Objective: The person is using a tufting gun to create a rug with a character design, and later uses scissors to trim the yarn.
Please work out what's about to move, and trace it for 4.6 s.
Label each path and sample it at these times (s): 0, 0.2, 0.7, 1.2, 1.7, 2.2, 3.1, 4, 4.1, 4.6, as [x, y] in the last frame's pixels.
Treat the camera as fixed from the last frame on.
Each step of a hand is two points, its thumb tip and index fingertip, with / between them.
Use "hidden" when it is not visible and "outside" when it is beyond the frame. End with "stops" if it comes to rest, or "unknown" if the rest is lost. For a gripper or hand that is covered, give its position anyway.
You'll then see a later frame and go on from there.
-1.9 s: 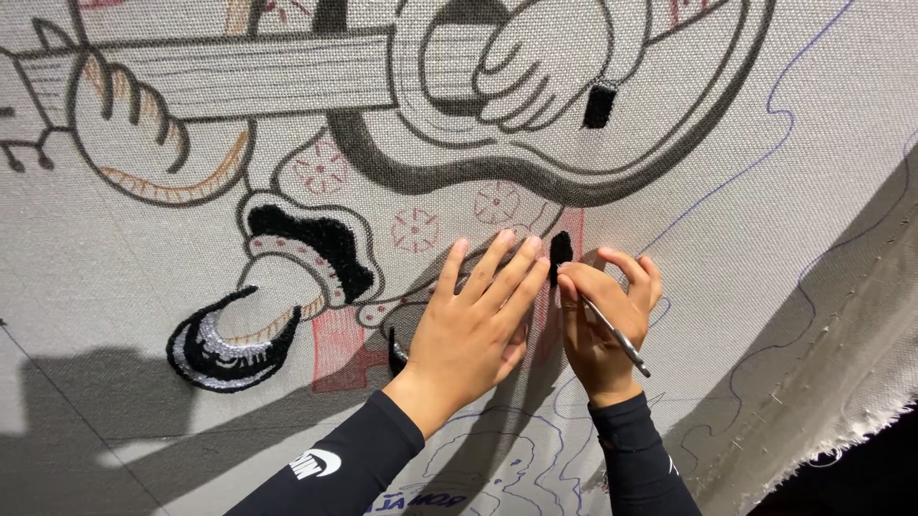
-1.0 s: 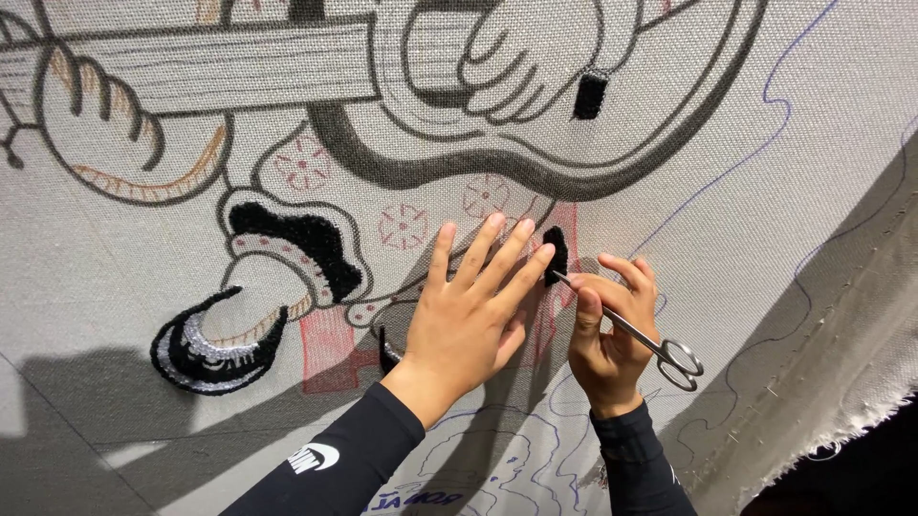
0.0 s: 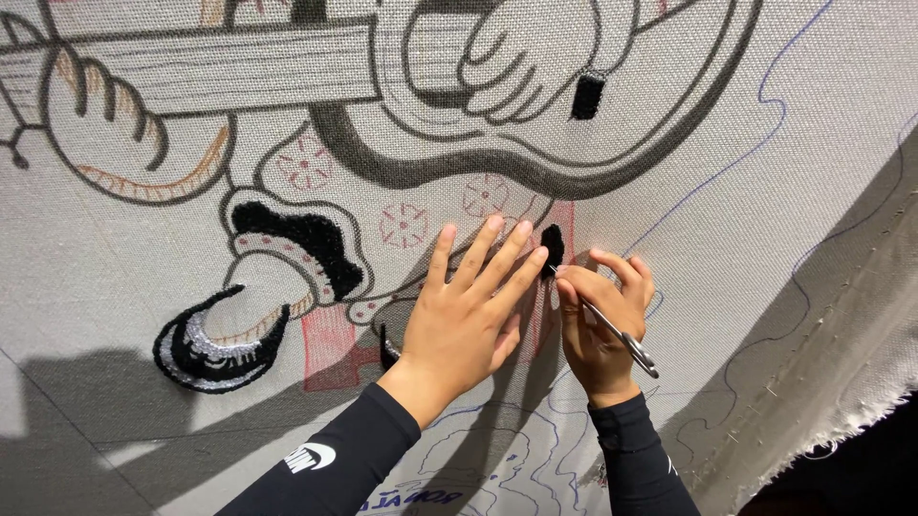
small metal scissors: [611, 327] [629, 327] [632, 330] [633, 326] [614, 318] [603, 319] [625, 312] stops
left hand: [513, 321]/[544, 249] [509, 319]/[544, 250] [509, 322]/[544, 253] [504, 329]/[538, 260] [503, 329]/[530, 262] [504, 331]/[529, 262] [513, 324]/[544, 248] stops
right hand: [561, 281]/[561, 276] [577, 288]/[573, 282] [577, 288]/[573, 282] [576, 285]/[571, 278] [560, 279]/[560, 274] [554, 274]/[554, 270] [575, 275]/[575, 269] stops

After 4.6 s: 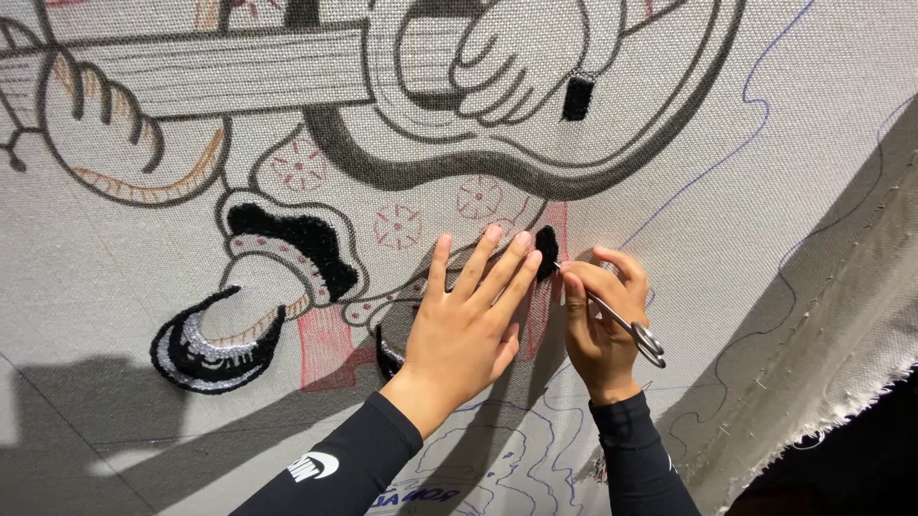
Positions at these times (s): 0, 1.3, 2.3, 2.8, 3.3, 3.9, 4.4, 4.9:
small metal scissors: [614, 315] [611, 319] [637, 331] [623, 328] [620, 324] [627, 327] [617, 323] [625, 325]
right hand: [568, 276]/[567, 271] [568, 281]/[566, 276] [585, 292]/[576, 285] [572, 288]/[569, 280] [573, 287]/[570, 279] [578, 291]/[572, 283] [568, 285]/[565, 277] [575, 286]/[570, 280]

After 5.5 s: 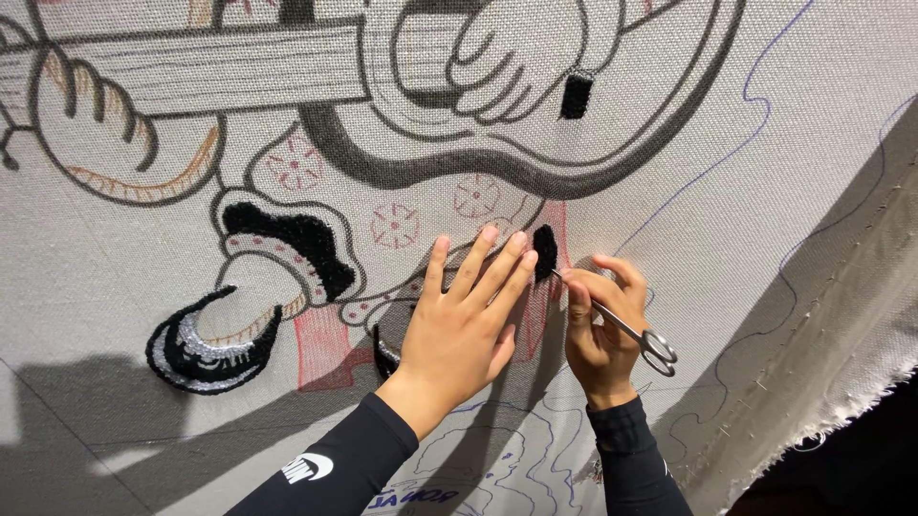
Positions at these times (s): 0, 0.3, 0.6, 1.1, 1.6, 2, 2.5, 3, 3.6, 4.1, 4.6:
small metal scissors: [618, 322] [631, 329] [634, 337] [609, 326] [612, 338] [634, 352] [691, 355] [679, 383] [586, 410] outside outside
left hand: [510, 330]/[531, 252] [507, 332]/[531, 254] [505, 333]/[532, 256] [507, 332]/[526, 257] [505, 337]/[528, 260] [501, 342]/[532, 272] [537, 346]/[570, 276] [531, 295]/[539, 204] [487, 500]/[478, 483] [371, 515]/[383, 493] outside
right hand: [571, 285]/[565, 277] [583, 290]/[576, 283] [581, 296]/[575, 287] [562, 288]/[560, 280] [565, 300]/[560, 292] [583, 313]/[574, 303] [666, 322]/[634, 310] [650, 349]/[631, 339] [571, 454]/[554, 450] outside outside

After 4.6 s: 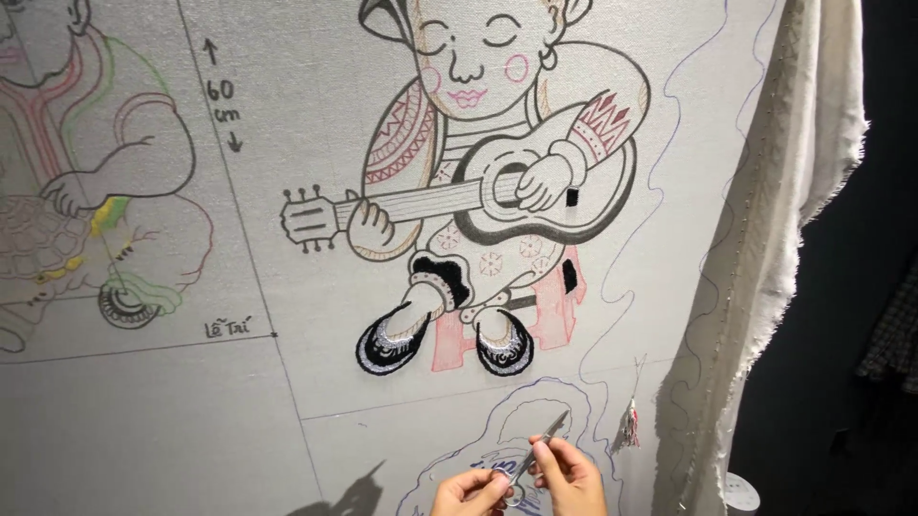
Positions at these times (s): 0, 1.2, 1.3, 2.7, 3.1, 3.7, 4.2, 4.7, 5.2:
small metal scissors: [526, 462] [542, 407] [551, 370] [516, 299] [515, 300] [511, 299] [524, 301] stops
left hand: [503, 481]/[506, 482] [479, 396]/[482, 395] [461, 369]/[457, 361] [483, 328]/[473, 290] [482, 326]/[474, 289] [480, 325]/[467, 288] stops
right hand: [540, 447]/[532, 439] [527, 404]/[522, 386] [532, 375]/[531, 366] [493, 293]/[491, 283] [492, 292]/[492, 284] [488, 291]/[486, 281] [498, 294]/[495, 284] stops

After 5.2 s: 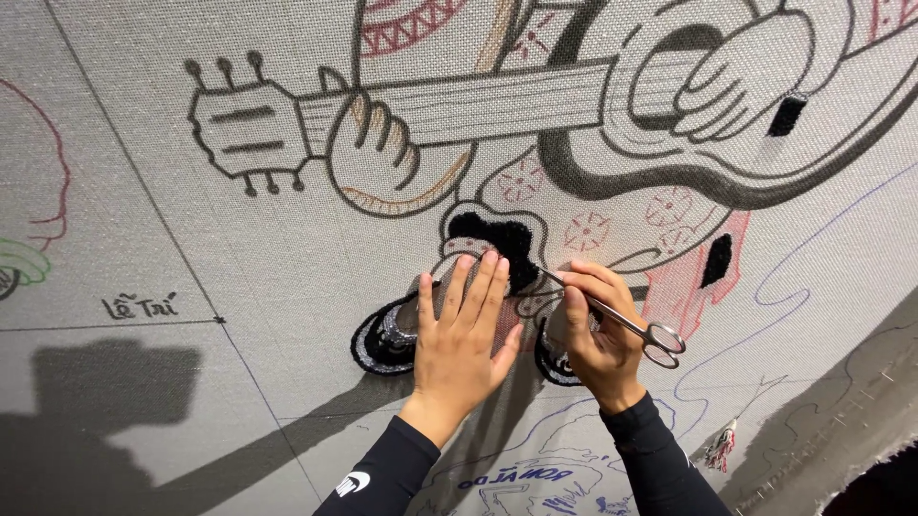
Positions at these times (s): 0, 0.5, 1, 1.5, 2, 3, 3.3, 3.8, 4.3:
small metal scissors: [617, 317] [614, 315] [598, 310] [596, 308] [600, 312] [587, 307] [603, 314] [600, 311] [595, 310]
right hand: [567, 290]/[566, 274] [565, 293]/[565, 277] [556, 286]/[556, 271] [556, 286]/[556, 270] [558, 288]/[558, 274] [545, 278]/[545, 266] [559, 285]/[558, 273] stops

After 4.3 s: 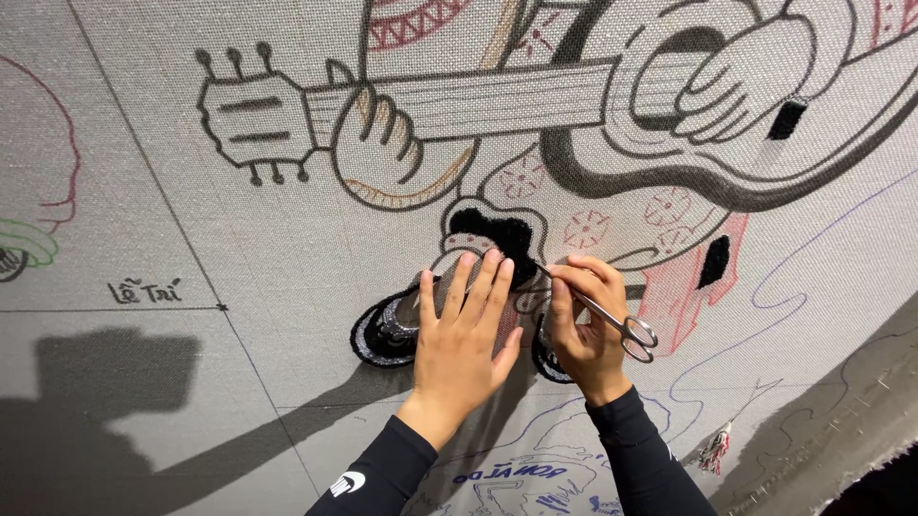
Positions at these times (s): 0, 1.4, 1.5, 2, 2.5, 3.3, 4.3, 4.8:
small metal scissors: [600, 311] [627, 331] [627, 332] [627, 331] [629, 330] [633, 331] [637, 330] [625, 327]
left hand: [518, 333]/[506, 262] [514, 290]/[502, 283] [520, 293]/[503, 283] [521, 279]/[511, 272] [512, 290]/[498, 279] [507, 288]/[502, 275] [507, 274]/[498, 260] [516, 332]/[508, 319]
right hand: [558, 283]/[557, 269] [579, 301]/[577, 286] [578, 301]/[576, 287] [578, 300]/[576, 286] [581, 298]/[580, 284] [584, 297]/[582, 285] [588, 297]/[589, 285] [578, 294]/[575, 283]

